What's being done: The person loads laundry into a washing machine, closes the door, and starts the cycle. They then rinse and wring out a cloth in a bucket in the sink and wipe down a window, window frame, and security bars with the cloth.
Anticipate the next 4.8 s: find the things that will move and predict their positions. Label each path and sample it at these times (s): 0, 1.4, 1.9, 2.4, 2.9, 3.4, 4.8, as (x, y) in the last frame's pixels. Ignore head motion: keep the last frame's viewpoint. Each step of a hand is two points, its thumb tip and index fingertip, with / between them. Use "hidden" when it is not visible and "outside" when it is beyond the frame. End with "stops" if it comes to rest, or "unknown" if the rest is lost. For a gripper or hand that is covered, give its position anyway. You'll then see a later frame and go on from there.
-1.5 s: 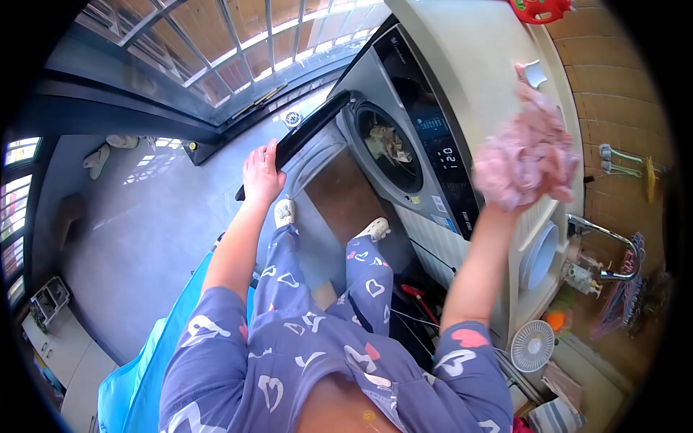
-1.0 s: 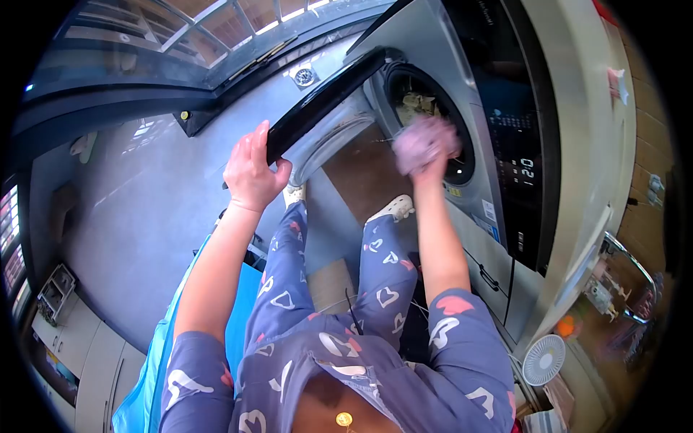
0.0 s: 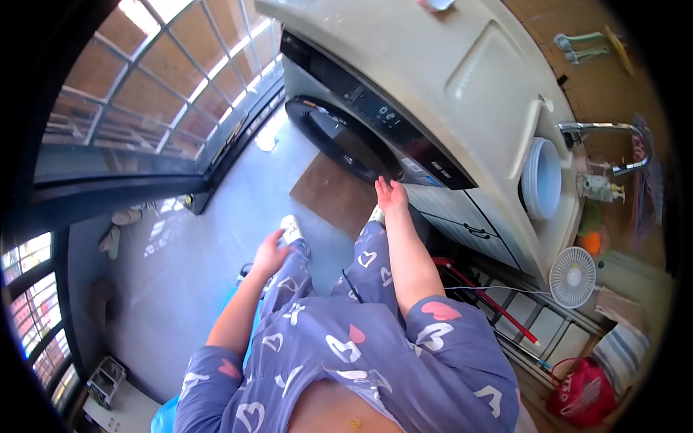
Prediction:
left hand: (287, 249)/(283, 230) (210, 300)/(207, 289) (219, 291)/(216, 279) (218, 295)/(215, 284) (222, 293)/(219, 282) (225, 287)/(223, 276) (227, 289)/(225, 278)
right hand: (393, 181)/(387, 180) (434, 164)/(427, 174) (434, 163)/(425, 175) (435, 164)/(425, 176) (429, 162)/(424, 173) (383, 203)/(385, 206) (389, 219)/(392, 223)

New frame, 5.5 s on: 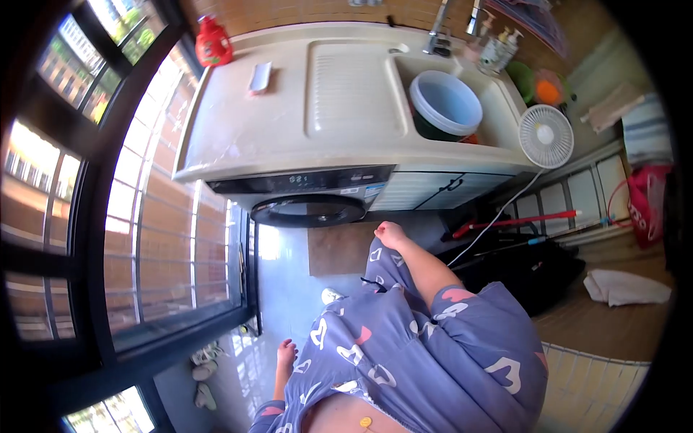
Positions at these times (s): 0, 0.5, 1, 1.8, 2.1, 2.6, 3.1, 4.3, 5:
orange cloth: (472, 140) (472, 140) (460, 132) (438, 119) (421, 127) (419, 135) (461, 75) (467, 97) (446, 83)
left hand: (293, 343)/(289, 336) (307, 134)/(296, 119) (318, 123)/(300, 114) (316, 124)/(298, 114) (315, 123)/(298, 114) (351, 104)/(339, 90) (459, 84)/(455, 78) (473, 82)/(466, 88) (443, 81)/(445, 83)
right hand: (374, 231)/(380, 230) (458, 149)/(455, 150) (462, 143)/(464, 144) (438, 111)/(438, 112) (423, 128)/(417, 128) (416, 129)/(415, 135) (472, 60)/(461, 64) (464, 87)/(458, 85) (445, 74)/(446, 78)

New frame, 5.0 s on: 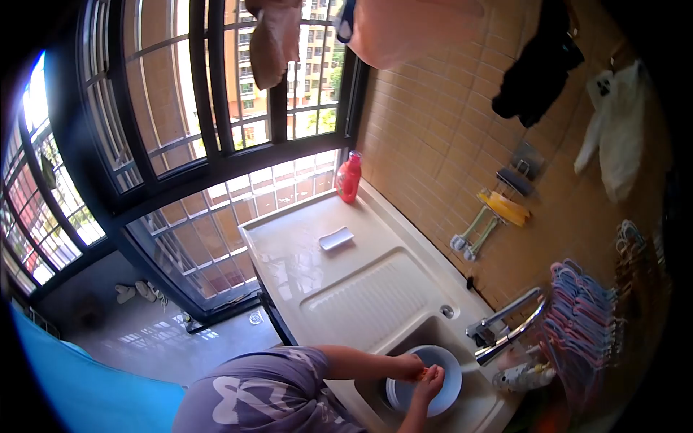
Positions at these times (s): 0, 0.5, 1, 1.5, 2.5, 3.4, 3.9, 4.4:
orange cloth: (424, 372) (327, 312) (216, 269) (177, 155) (197, 170) (212, 170) (216, 176) (199, 191)
black-framed sliding window panel: (108, 108) (108, 108) (108, 108) (108, 108) (108, 108) (125, 98) (161, 72) (186, 69)
left hand: (423, 369)/(422, 372) (307, 320)/(311, 307) (197, 284)/(196, 279) (152, 313)/(150, 306) (114, 152)/(104, 142) (135, 125)/(121, 116) (156, 115)/(137, 109) (180, 105)/(160, 99)
right hand: (432, 367)/(431, 369) (339, 302)/(341, 303) (227, 262)/(230, 253) (163, 168)/(171, 157) (190, 181)/(192, 161) (203, 172)/(204, 166) (202, 189)/(204, 182) (184, 206)/(192, 186)

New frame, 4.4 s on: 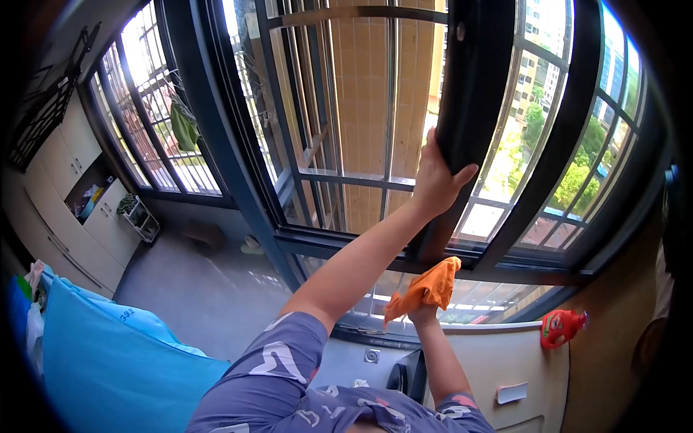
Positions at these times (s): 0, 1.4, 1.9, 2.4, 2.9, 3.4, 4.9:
orange cloth: (427, 290) (305, 242) (381, 254) (362, 250) (289, 232) (288, 234) (442, 250)
black-framed sliding window panel: (533, 130) (511, 189) stops
left hand: (472, 168)/(432, 126) (247, 112)/(230, 92) (244, 112)/(229, 94) (238, 113)/(227, 98) (230, 120)/(222, 98) (229, 118)/(223, 100) (234, 113)/(229, 99)
right hand: (396, 295)/(420, 277) (290, 248)/(293, 247) (388, 251)/(387, 244) (350, 240)/(365, 241) (291, 205)/(296, 205) (281, 245)/(288, 237) (432, 266)/(445, 261)

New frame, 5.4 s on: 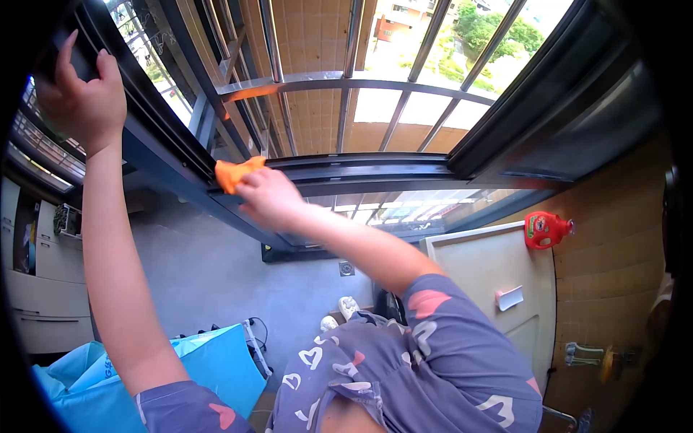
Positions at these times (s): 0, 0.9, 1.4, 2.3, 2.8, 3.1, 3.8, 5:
orange cloth: (237, 173) (427, 162) (219, 172) (315, 168) (414, 151) (337, 156) (405, 110) (340, 22)
left hand: (100, 49)/(81, 36) (104, 45)/(87, 32) (90, 65)/(75, 40) (98, 59)/(85, 37) (99, 51)/(86, 45) (96, 60)/(71, 64) (100, 49)/(87, 34) (92, 55)/(78, 36)
right hand: (243, 209)/(244, 191) (413, 178)/(429, 171) (216, 207)/(213, 192) (325, 175)/(332, 172) (418, 147)/(423, 146) (340, 164)/(348, 162) (404, 105)/(402, 106) outside/(353, 4)

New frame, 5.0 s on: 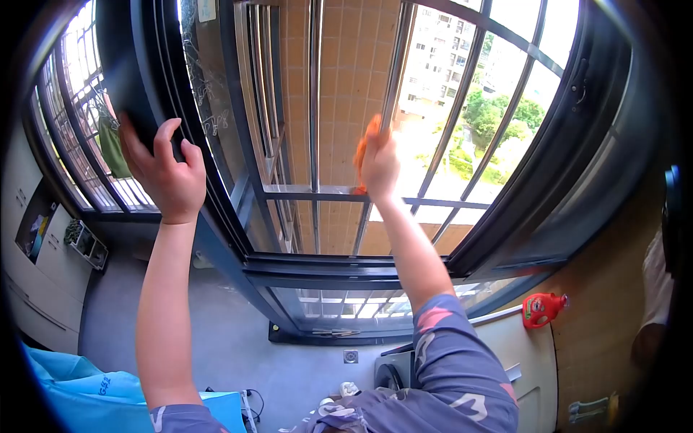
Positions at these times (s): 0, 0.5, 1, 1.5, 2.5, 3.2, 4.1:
orange cloth: (368, 149) (384, 47) (397, 169) (423, 178) (461, 56) (442, 148) (478, 116)
right hand: (372, 130)/(379, 132) (392, 6)/(388, 18) (409, 157)/(404, 160) (423, 168)/(428, 170) (465, 34)/(466, 45) (444, 128)/(455, 129) (477, 106)/(482, 110)

